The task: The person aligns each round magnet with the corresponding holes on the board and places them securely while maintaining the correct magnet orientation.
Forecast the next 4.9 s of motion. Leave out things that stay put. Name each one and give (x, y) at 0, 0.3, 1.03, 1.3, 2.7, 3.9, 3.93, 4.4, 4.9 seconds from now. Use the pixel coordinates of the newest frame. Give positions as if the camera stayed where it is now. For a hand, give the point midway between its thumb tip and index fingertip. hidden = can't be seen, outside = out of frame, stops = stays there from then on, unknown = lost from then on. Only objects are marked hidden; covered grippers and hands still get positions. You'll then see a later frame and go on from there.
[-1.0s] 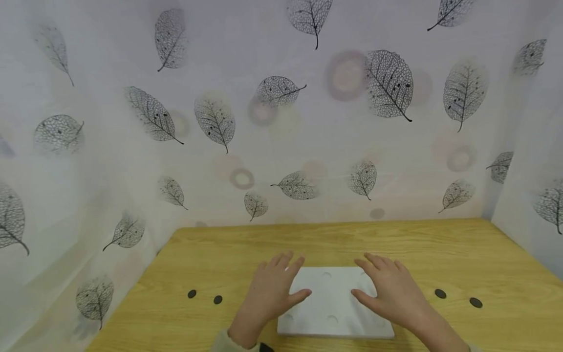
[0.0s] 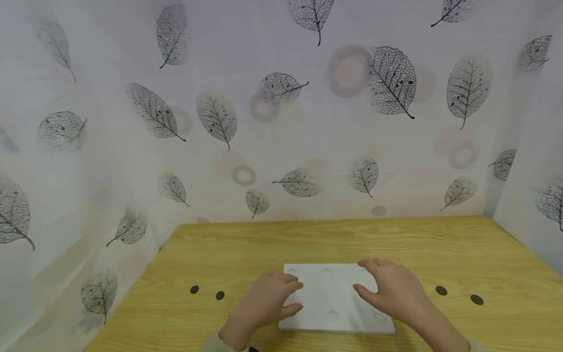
left hand: (302, 298) (303, 309) (309, 330) (304, 336) (300, 343) stops
right hand: (356, 276) (356, 277) (355, 279) (356, 280) (356, 281) (386, 283) (387, 283) (397, 283) (399, 284)

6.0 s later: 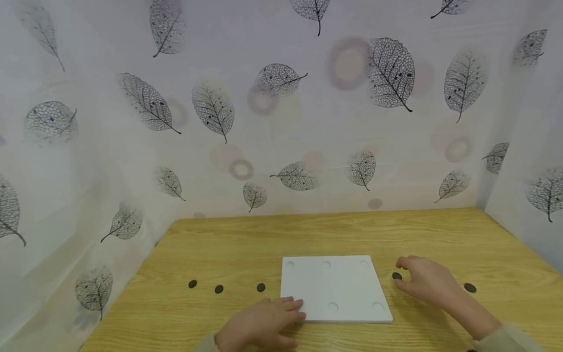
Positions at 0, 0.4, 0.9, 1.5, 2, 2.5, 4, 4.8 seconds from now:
round black magnet: (397, 277) (397, 277) (397, 277) (397, 277) (396, 278) (396, 280) (378, 298) (377, 305)
right hand: (396, 278) (396, 277) (395, 277) (396, 279) (397, 282) (397, 282) (380, 301) (379, 311)

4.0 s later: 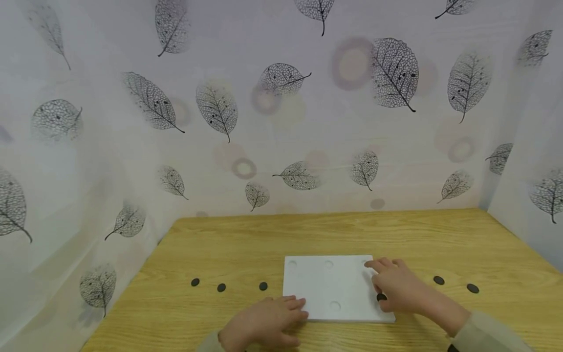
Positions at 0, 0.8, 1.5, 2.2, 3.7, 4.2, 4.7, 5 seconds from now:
right hand: (383, 301) (381, 311) (383, 311) (383, 312) (381, 311) (383, 308) (392, 302) (403, 296)

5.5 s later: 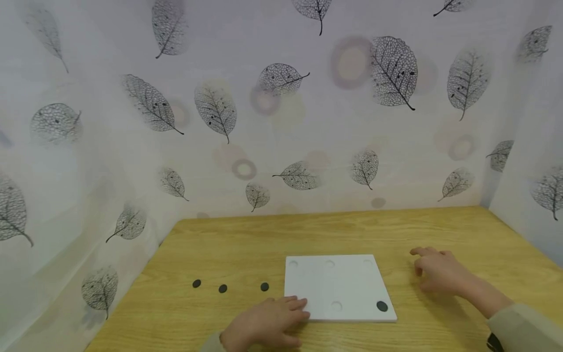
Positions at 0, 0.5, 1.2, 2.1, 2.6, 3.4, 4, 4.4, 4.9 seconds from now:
round black magnet: (440, 278) (440, 278) (440, 278) (440, 278) (437, 278) (437, 277) (431, 275) (424, 274) (408, 272)
right hand: (421, 285) (437, 280) (440, 280) (443, 280) (442, 279) (441, 279) (435, 279) (428, 277) (412, 274)

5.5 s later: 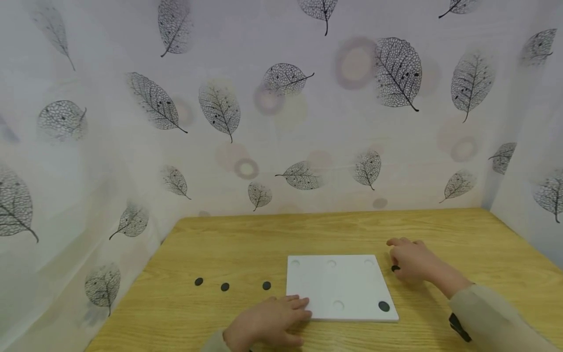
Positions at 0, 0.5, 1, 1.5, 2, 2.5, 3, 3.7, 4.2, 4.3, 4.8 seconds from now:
round black magnet: (395, 268) (380, 263) (370, 263) stops
right hand: (398, 272) (383, 268) (373, 267) stops

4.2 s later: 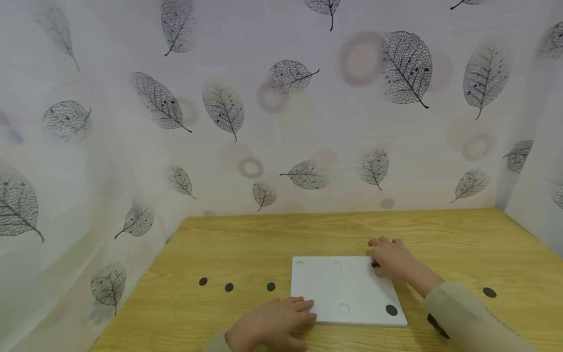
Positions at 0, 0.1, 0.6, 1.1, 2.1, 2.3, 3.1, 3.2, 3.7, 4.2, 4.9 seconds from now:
right hand: (379, 270) (379, 270) (379, 270) (388, 272) (432, 285) (443, 288) (471, 294) (474, 295) (481, 297) (490, 293) (491, 294)

